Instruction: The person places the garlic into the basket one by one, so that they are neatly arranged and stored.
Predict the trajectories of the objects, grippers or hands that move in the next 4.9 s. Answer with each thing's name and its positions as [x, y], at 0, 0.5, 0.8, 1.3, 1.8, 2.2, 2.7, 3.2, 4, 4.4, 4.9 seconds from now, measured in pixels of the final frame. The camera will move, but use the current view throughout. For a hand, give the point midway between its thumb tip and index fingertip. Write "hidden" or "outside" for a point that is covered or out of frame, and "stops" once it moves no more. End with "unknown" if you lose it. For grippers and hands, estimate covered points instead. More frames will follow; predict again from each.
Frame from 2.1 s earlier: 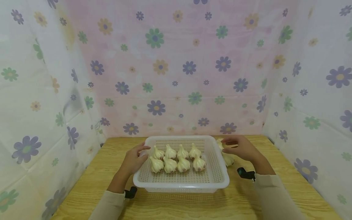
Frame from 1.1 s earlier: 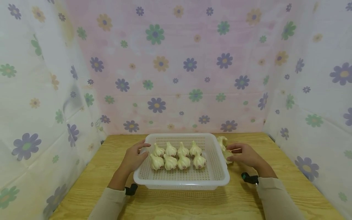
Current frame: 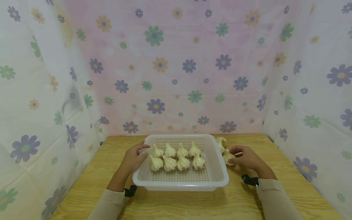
white garlic bulb: [229, 158] [230, 156] [230, 155] [230, 151] [230, 146] [224, 137] [212, 137] [203, 141] [189, 155] [181, 163] [171, 170]
right hand: [232, 157] [235, 154] [235, 152] [236, 148] [236, 144] [229, 136] [216, 135] [206, 141] [192, 154] [185, 161] [173, 169]

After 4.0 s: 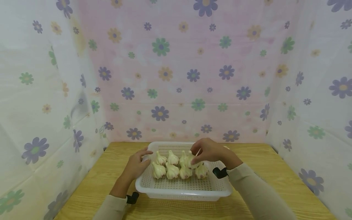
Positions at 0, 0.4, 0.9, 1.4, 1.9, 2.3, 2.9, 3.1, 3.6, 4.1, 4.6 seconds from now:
white garlic bulb: [192, 161] [184, 169] [174, 176] [164, 180] [161, 182] stops
right hand: [195, 161] [188, 167] [176, 176] [168, 179] [163, 181] [161, 182] [160, 183] [161, 182] [167, 169] [183, 156] [197, 147]

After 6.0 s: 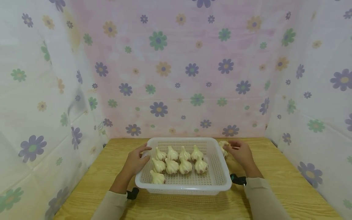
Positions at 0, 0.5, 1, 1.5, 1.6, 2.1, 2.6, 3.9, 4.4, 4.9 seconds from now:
white garlic bulb: [224, 152] [225, 153] [225, 152] [225, 151] [225, 151] [226, 151] [226, 150] [230, 138] [222, 135] [211, 130]
right hand: [229, 144] [228, 150] [227, 151] [229, 153] [229, 153] [229, 153] [230, 150] [235, 136] [227, 134] [216, 130]

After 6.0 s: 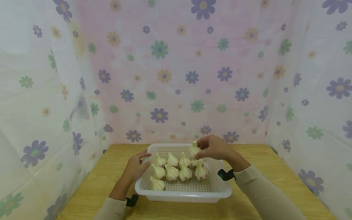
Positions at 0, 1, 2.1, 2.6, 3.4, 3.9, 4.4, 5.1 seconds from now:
white garlic bulb: [195, 152] [181, 173] [172, 184] stops
right hand: [198, 153] [184, 172] [182, 182] [181, 186] [180, 186] [181, 180] [183, 174] [205, 146]

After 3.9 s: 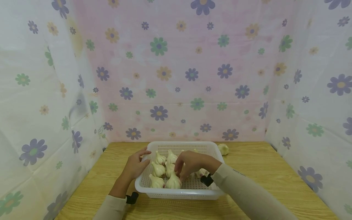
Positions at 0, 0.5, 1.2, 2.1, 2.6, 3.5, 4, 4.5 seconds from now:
white garlic bulb: [223, 149] [223, 149] [223, 149] [223, 149] [223, 149] [224, 151] [226, 153] [228, 155]
right hand: [181, 178] [183, 172] [204, 144] [223, 141] [225, 146] [226, 151] [228, 151] [230, 153]

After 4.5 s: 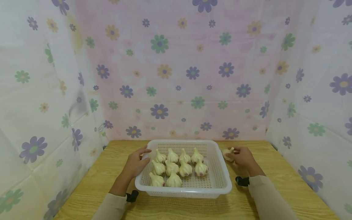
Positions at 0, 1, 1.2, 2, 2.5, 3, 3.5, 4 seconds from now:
white garlic bulb: [228, 155] [233, 157] [232, 154] [230, 144] [226, 141] [216, 144] [200, 151] [194, 162]
right hand: [231, 152] [235, 155] [237, 152] [237, 140] [232, 137] [220, 141] [202, 148] [196, 159]

